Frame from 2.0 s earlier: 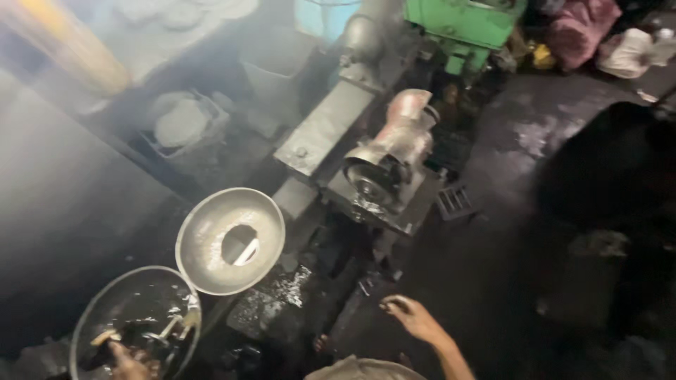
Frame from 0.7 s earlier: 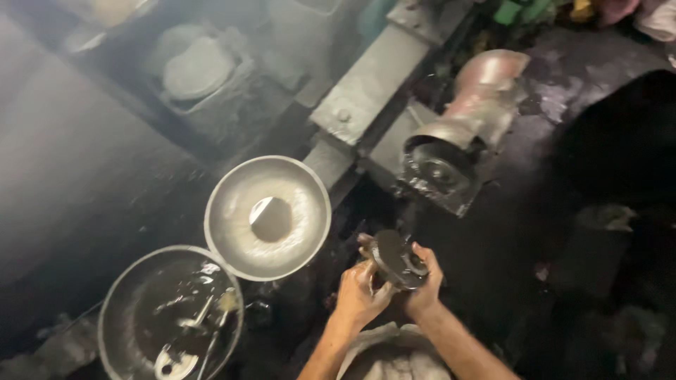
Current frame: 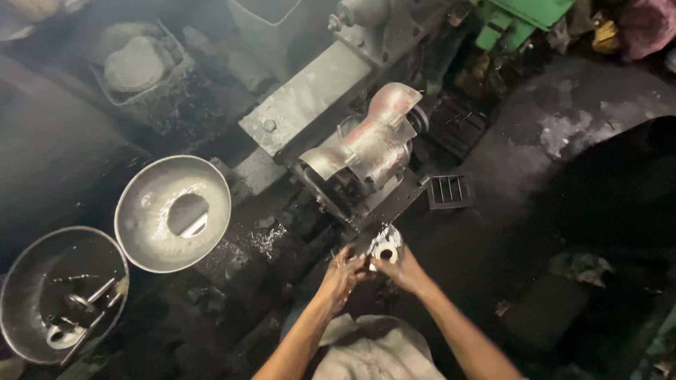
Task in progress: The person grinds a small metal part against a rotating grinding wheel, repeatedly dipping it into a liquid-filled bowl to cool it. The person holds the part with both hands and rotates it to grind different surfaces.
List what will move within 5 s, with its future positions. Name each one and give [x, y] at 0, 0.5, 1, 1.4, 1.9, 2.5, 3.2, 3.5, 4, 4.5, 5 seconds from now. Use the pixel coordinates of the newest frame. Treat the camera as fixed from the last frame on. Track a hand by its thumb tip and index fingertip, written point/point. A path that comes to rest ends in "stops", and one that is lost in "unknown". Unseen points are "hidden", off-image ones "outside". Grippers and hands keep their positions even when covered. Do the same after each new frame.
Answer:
metal crankshaft half (disc with shaft): [384, 249] [361, 217] [360, 224] [356, 226] [351, 257] [335, 225] [355, 230] [400, 232] [365, 229] [343, 229] [325, 240]
left hand: [359, 257]/[355, 246] [354, 233]/[352, 222] [351, 242]/[354, 234] [350, 246]/[345, 247] [334, 273]/[333, 253] [328, 229]/[335, 216] [350, 235]/[354, 228] [383, 249]/[384, 231] [358, 242]/[361, 239] [335, 244]/[341, 228] [314, 257]/[319, 237]
right hand: [372, 262]/[374, 241] [359, 231]/[363, 223] [364, 236]/[364, 220] [363, 242]/[364, 236] [353, 273]/[351, 253] [346, 228]/[332, 226] [365, 230]/[348, 231] [402, 249]/[394, 238] [369, 237]/[358, 237] [360, 235]/[354, 234] [330, 249]/[328, 239]

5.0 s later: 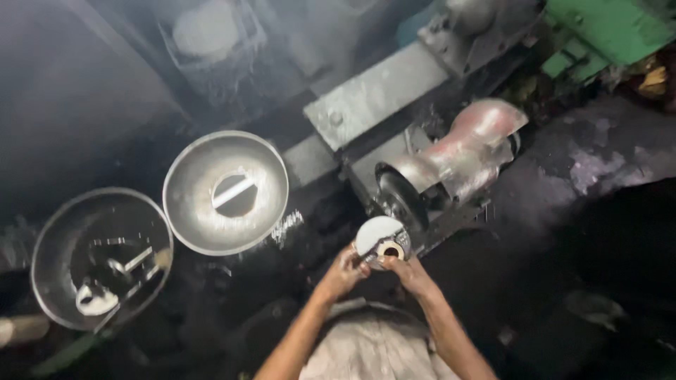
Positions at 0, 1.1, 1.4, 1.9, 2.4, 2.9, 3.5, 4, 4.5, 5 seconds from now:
metal crankshaft half (disc with shaft): [382, 242] [448, 245] [445, 258] [403, 230] [402, 237] [420, 236] [432, 235] [445, 244] [435, 226] [442, 241]
left hand: [373, 259]/[377, 238] [421, 264]/[426, 260] [417, 258]/[429, 249] [376, 216]/[401, 217] [389, 235]/[395, 234] [405, 235]/[410, 238] [409, 252]/[415, 246] [423, 252]/[424, 238] [417, 237]/[416, 234] [424, 250]/[425, 243]
right hand: [387, 252]/[381, 241] [437, 257]/[429, 252] [441, 278]/[448, 262] [406, 236]/[400, 238] [410, 248]/[397, 236] [422, 257]/[413, 248] [423, 250]/[435, 230] [430, 261]/[444, 236] [420, 236]/[438, 213] [429, 249]/[449, 223]

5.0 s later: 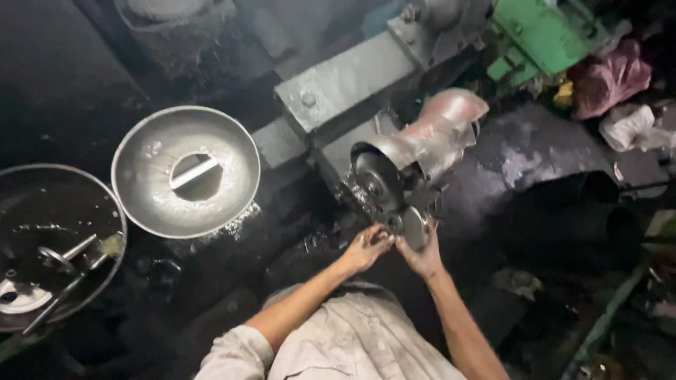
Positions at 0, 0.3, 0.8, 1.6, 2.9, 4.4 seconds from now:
metal crankshaft half (disc with shaft): [409, 227] [401, 225] [416, 226] [411, 244] [402, 219] [411, 222]
left hand: [392, 237]/[392, 230] [389, 237]/[390, 232] [396, 240]/[398, 231] [388, 251]/[393, 243] [383, 231]/[386, 227] [388, 222]/[390, 221]
right hand: [398, 234]/[415, 209] [394, 231]/[399, 216] [405, 237]/[410, 221] [400, 260]/[408, 234] [386, 240]/[412, 209] [412, 223]/[407, 204]

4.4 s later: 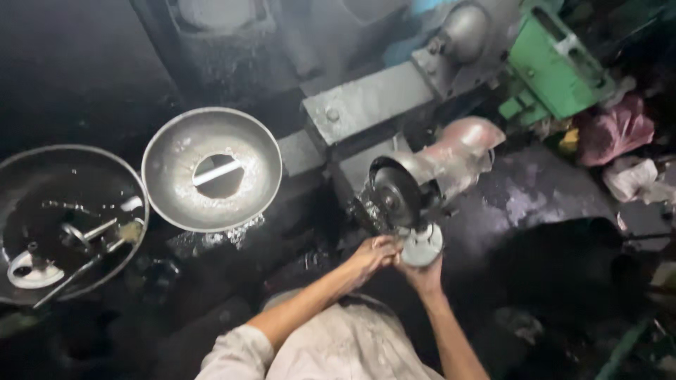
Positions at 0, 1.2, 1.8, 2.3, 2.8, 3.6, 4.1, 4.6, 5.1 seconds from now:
metal crankshaft half (disc with shaft): [420, 245] [415, 262] [422, 256] [413, 239] [406, 252] [408, 270] [395, 237] [388, 241] [382, 243]
left hand: [397, 243]/[399, 243] [393, 259]/[396, 256] [395, 255]/[397, 252] [386, 251]/[391, 248] [387, 259]/[389, 259] [387, 254]/[391, 260] [377, 247]/[382, 235] [392, 253]/[373, 246] [369, 249]/[369, 252]
right hand: [422, 245]/[417, 227] [400, 278]/[412, 248] [401, 268]/[421, 239] [396, 259]/[422, 233] [396, 271]/[411, 239] [400, 294]/[400, 274] [395, 247]/[402, 236] [397, 248]/[400, 239] [390, 252]/[386, 253]

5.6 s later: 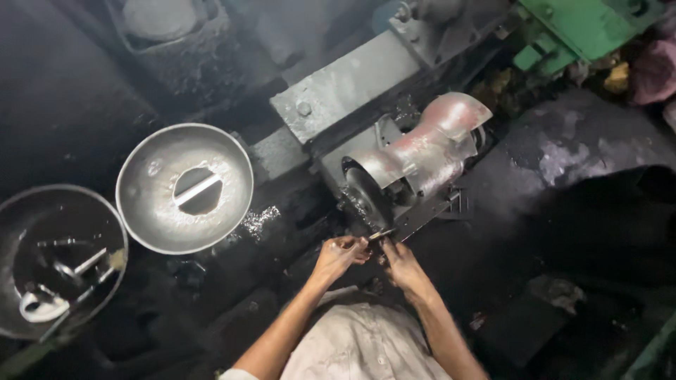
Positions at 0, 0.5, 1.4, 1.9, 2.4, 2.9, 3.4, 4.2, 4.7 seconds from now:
metal crankshaft half (disc with shaft): [378, 237] [378, 237] [371, 242] [374, 240] [361, 240] [372, 240] [360, 245] [361, 242] [354, 247]
left hand: [364, 238]/[365, 246] [364, 246]/[361, 238] [368, 240]/[364, 232] [369, 254]/[367, 241] [358, 250]/[358, 234] [374, 244]/[366, 243] [357, 256]/[359, 235] [365, 233]/[360, 229] [350, 260]/[350, 242]
right hand: [385, 239]/[379, 248] [389, 239]/[380, 247] [384, 242]/[384, 258] [387, 249]/[377, 263] [379, 242]/[375, 260] [392, 245]/[388, 260] [380, 246]/[380, 273] [375, 241]/[375, 258] [372, 248]/[367, 265]

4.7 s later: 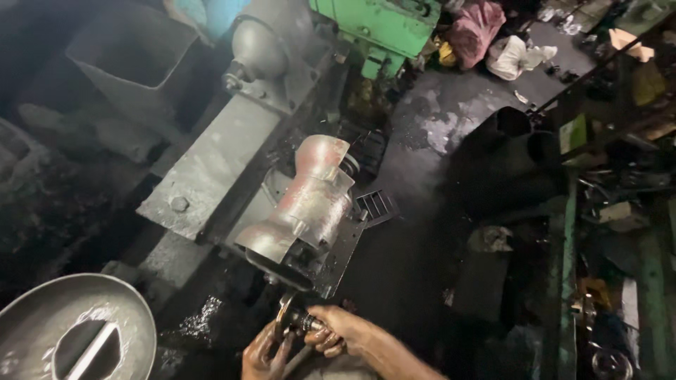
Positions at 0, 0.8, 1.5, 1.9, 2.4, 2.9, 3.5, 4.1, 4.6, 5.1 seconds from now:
metal crankshaft half (disc with shaft): [289, 316] [284, 303] [287, 314] [294, 306] [313, 294] [290, 305] [307, 297] [292, 307] [296, 303] [307, 309]
left hand: [291, 331]/[283, 313] [280, 307]/[278, 294] [285, 326]/[284, 317] [290, 314]/[289, 310] [307, 307]/[302, 304] [287, 320]/[284, 314] [308, 301]/[299, 304] [291, 328]/[285, 314] [296, 312]/[289, 309] [303, 325]/[296, 306]
right hand: [308, 306]/[309, 328] [328, 305]/[309, 308] [311, 298]/[305, 324] [318, 296]/[312, 318] [337, 289]/[334, 307] [313, 298]/[307, 322] [328, 293]/[326, 312] [313, 303]/[309, 327] [318, 297]/[311, 320] [327, 301]/[327, 322]

